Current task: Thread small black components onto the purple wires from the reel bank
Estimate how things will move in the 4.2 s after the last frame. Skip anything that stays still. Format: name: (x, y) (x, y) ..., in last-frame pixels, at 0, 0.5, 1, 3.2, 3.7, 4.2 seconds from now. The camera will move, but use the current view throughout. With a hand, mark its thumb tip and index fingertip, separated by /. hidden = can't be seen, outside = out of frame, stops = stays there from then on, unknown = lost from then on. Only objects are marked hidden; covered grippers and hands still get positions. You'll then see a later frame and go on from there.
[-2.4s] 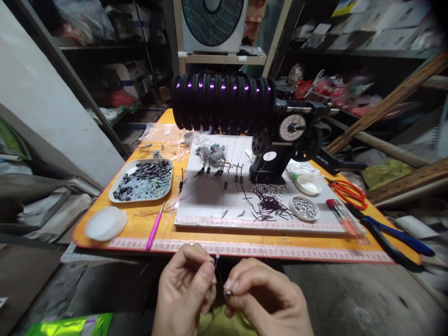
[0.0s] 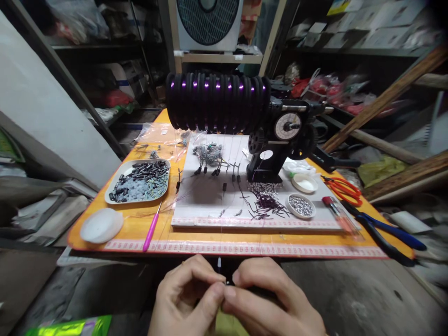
thin purple wire: (221, 274) (221, 270) (210, 267) (259, 242) (261, 246) (244, 250)
small black and silver component: (228, 282) (240, 293) hidden hidden hidden hidden
right hand: (236, 304)/(224, 293) (244, 308)/(249, 308) (274, 302)/(272, 309) (307, 283)/(295, 246) (306, 275)/(292, 246) (301, 276)/(290, 250)

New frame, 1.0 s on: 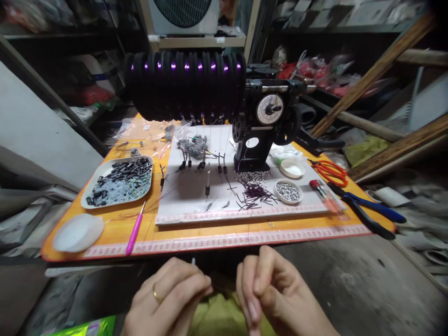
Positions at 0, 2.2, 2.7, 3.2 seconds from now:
thin purple wire: (196, 264) (246, 232) (249, 236) (233, 241)
right hand: (256, 294)/(257, 300) (294, 267)/(282, 232) (293, 260)/(279, 233) (289, 260)/(279, 236)

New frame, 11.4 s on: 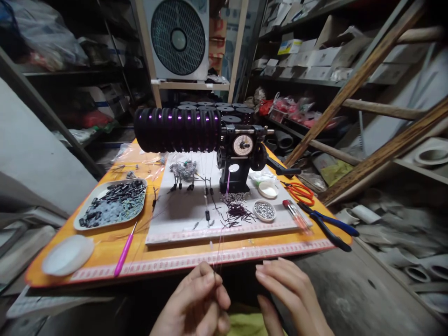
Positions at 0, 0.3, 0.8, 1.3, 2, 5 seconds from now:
thin purple wire: (221, 243) (221, 242) (213, 231) (197, 254) (209, 238) hidden
right hand: (269, 293)/(255, 280) (264, 287)/(249, 277) (226, 263)/(208, 253) (201, 234)/(188, 241) (217, 269)/(210, 276) unknown

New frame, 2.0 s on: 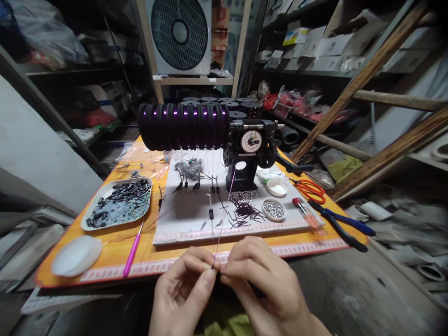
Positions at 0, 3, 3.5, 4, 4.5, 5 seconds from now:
thin purple wire: (219, 239) hidden (252, 252) (235, 193) (235, 220) (245, 214)

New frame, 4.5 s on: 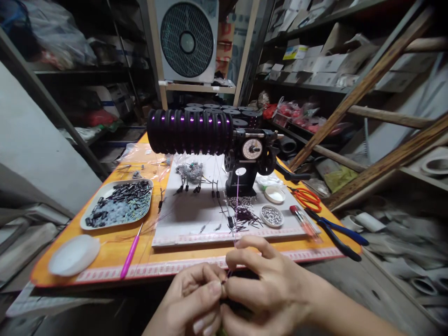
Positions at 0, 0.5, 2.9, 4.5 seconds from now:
thin purple wire: (236, 224) (246, 219) (240, 209) (242, 234)
left hand: (224, 280)/(221, 295) (217, 275)/(232, 286) (227, 286)/(226, 306) (232, 286)/(233, 307)
right hand: (228, 297)/(238, 308) (234, 278)/(229, 280) (235, 264)/(227, 268) (241, 302)/(248, 322)

